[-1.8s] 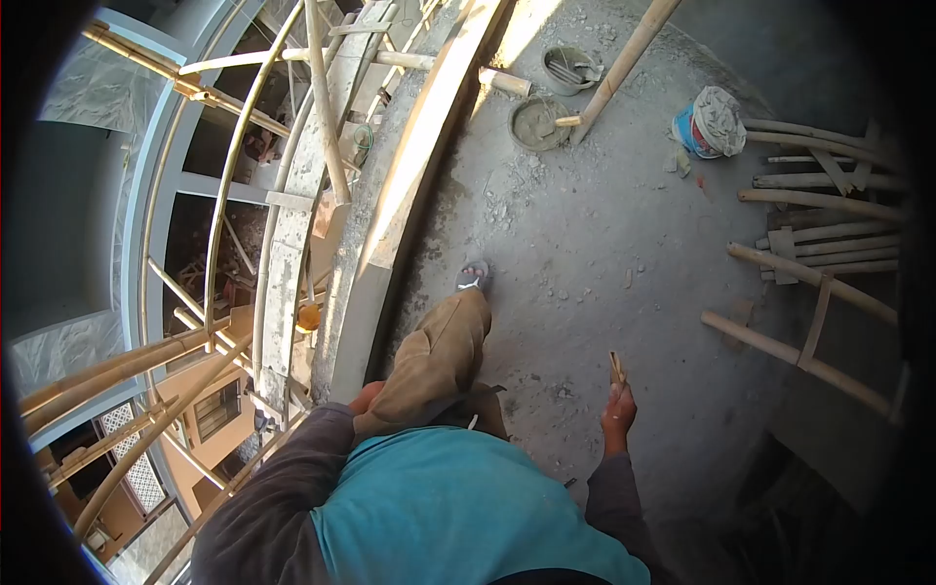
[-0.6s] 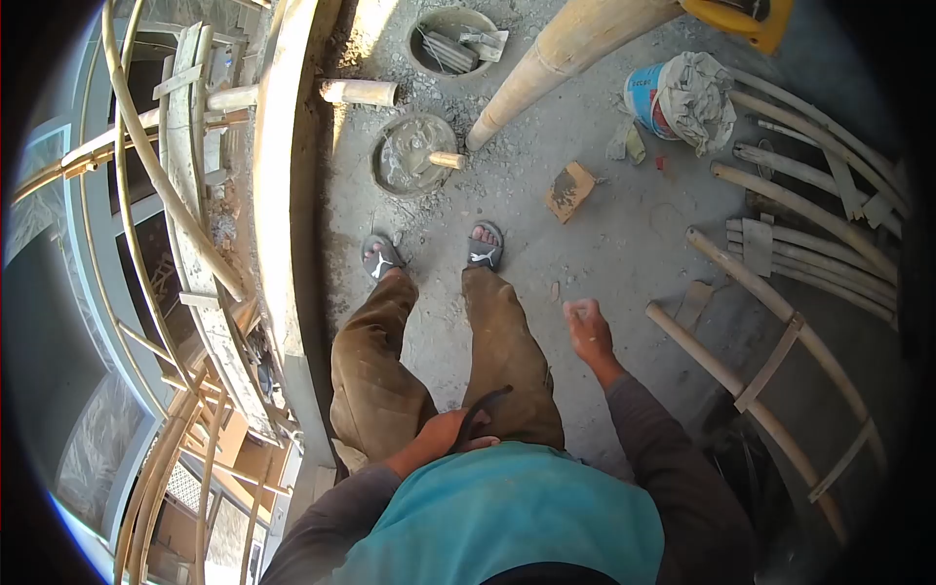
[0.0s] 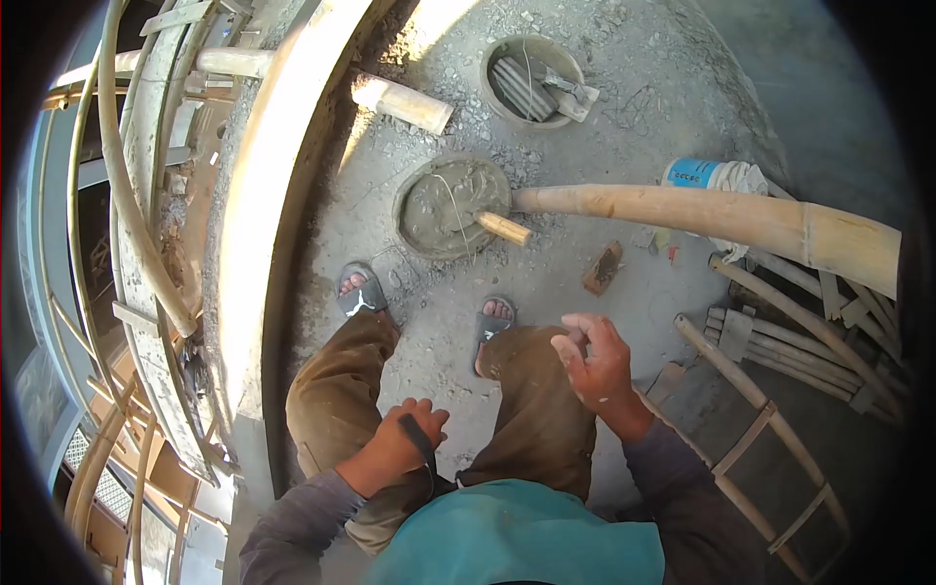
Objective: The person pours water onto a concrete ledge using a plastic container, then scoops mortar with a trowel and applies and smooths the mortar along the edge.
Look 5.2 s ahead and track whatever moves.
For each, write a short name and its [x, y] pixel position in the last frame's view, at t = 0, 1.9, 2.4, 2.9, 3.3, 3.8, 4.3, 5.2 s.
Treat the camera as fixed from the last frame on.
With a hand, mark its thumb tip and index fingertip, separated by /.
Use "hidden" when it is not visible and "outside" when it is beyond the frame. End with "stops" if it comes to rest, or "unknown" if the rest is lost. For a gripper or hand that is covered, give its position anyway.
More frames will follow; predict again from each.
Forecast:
grey mortar bucket with trowel: [453, 208] [453, 208] [453, 208] [453, 208] [451, 205] [455, 212] [482, 227] [622, 247]

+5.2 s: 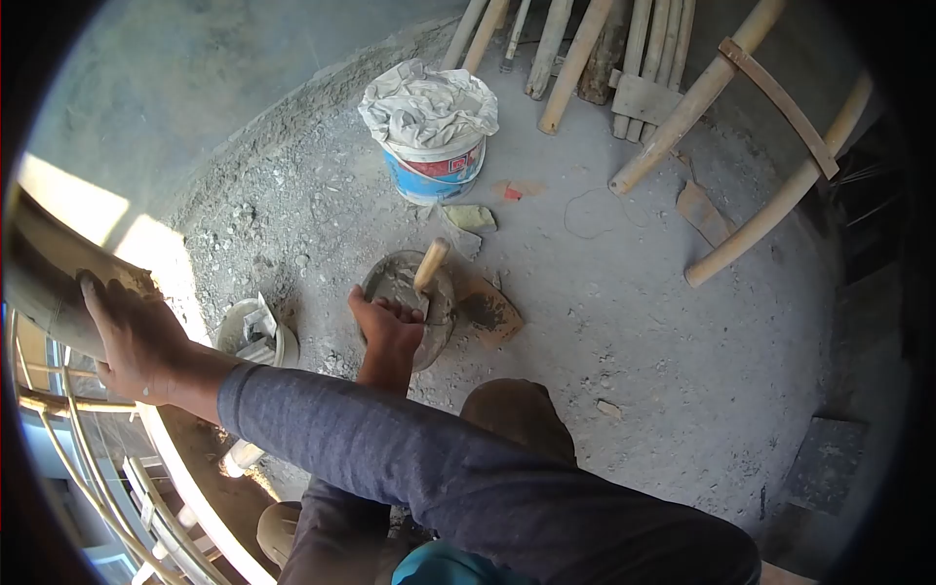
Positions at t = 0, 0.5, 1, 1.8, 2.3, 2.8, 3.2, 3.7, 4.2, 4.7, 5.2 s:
grey mortar bucket with trowel: [409, 307] [365, 346] stops
ribbed grey block: [256, 348] [256, 348] [256, 348] [256, 348] [250, 365] [232, 349] [194, 339] [136, 442] [289, 444] [351, 221] [368, 102]
left hand: [355, 285]/[380, 305] [289, 459]/[284, 446] [200, 518]/[193, 527] [204, 516]/[198, 526] [204, 515]/[195, 526] [207, 514]/[197, 525] [204, 514]/[196, 525] [205, 514]/[195, 522] [207, 514]/[197, 522] [206, 516]/[197, 525] [214, 523]/[203, 529]
right hand: [112, 355]/[98, 265] [106, 339]/[102, 275] [110, 321]/[111, 273] [117, 442]/[88, 410] [235, 358]/[230, 342] [234, 348]/[228, 327] [203, 344]/[208, 308] [175, 451]/[174, 414] [329, 470]/[327, 393] [377, 222]/[412, 179] [397, 95]/[420, 70]

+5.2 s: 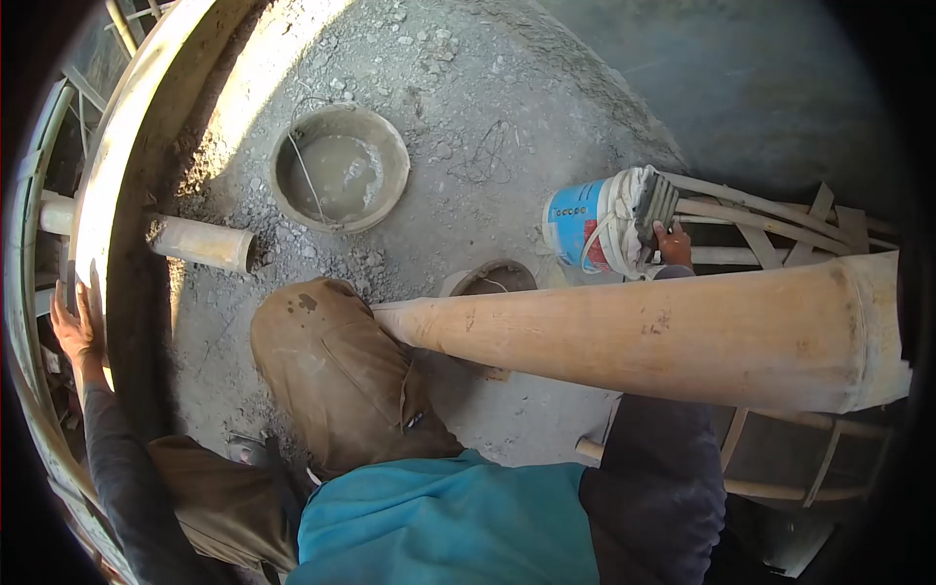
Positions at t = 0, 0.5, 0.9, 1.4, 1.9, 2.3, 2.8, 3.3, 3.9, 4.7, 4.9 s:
ribbed grey block: [657, 208] [640, 223] stops
cut translucent plastic container: [360, 174] [360, 174] [349, 173] [378, 167] [327, 163] [264, 161] [153, 168] [162, 197] [197, 141] [193, 172] [222, 132]
left hand: [79, 284]/[57, 276] [81, 282]/[57, 280] [69, 312]/[52, 324] stops
right hand: [658, 219]/[675, 222] [393, 156]/[379, 144] [349, 184]/[338, 168] [376, 186]/[373, 152] [584, 290]/[612, 277] [627, 522]/[683, 434] [143, 199]/[177, 126] [170, 209]/[180, 174] [195, 152]/[219, 118] [190, 173]/[210, 147] [207, 133]/[243, 116]

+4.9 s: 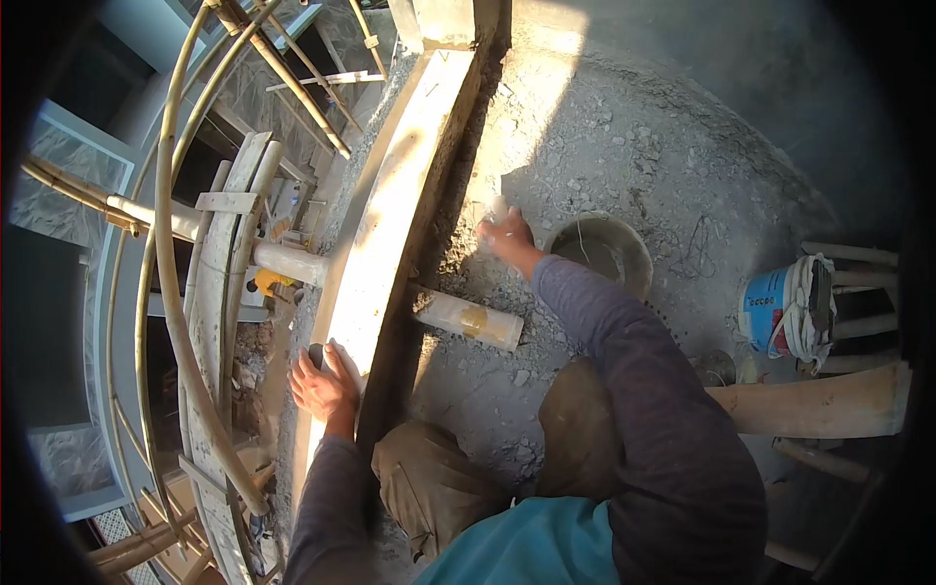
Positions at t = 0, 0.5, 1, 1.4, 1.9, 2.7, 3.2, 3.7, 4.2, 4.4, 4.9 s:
cut translucent plastic container: [494, 219] [473, 136] [506, 158] [466, 178] [470, 175] [442, 251] [429, 315] [445, 336] [524, 350] [664, 456] [677, 382]
right hand: [481, 219]/[508, 207] [463, 143]/[482, 126] [484, 170]/[511, 162] [459, 188]/[477, 162] [471, 197]/[490, 169] [453, 265]/[460, 233] [447, 328]/[452, 292] [462, 354]/[472, 319] [528, 380]/[560, 324] [652, 468]/[701, 436] [648, 409]/[706, 365]

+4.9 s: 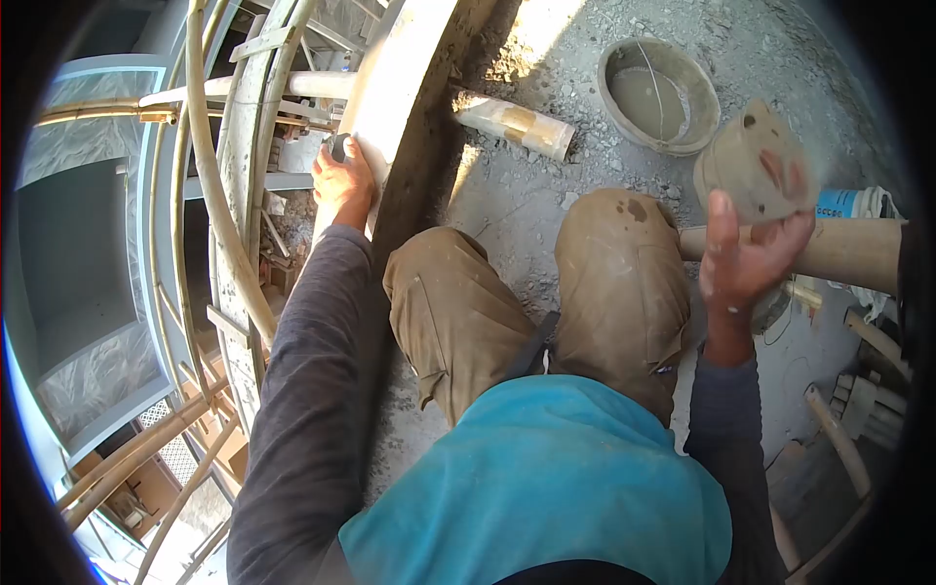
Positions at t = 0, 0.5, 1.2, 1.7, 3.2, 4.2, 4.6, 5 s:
cut translucent plastic container: [755, 164] [655, 79] [702, 52] [465, 229] [486, 187] [464, 201] [434, 245] [408, 263]
right hand: [720, 187]/[788, 159] [645, 75]/[670, 67] [672, 38]/[707, 47] [476, 250]/[482, 201] [482, 206]/[505, 174] [467, 227]/[482, 196] [447, 261]/[448, 229] [433, 274]/[421, 244]

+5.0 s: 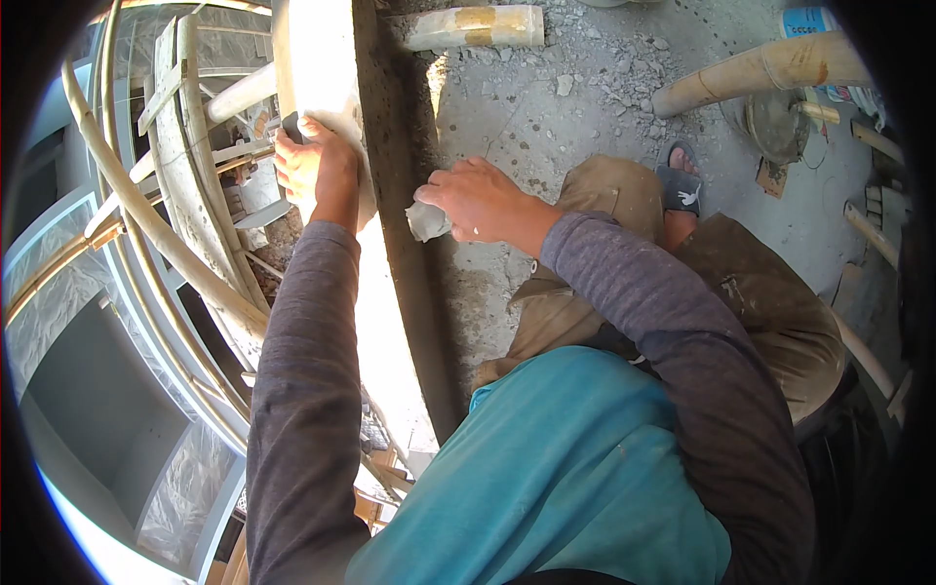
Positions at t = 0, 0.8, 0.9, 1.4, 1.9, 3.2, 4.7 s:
cut translucent plastic container: [430, 219] [403, 91] [424, 78] [403, 15] [479, 45] outside hidden
right hand: [464, 219]/[435, 192] [433, 118]/[425, 70] [439, 103]/[441, 54] [425, 39]/outside [484, 66]/[499, 36] outside unknown

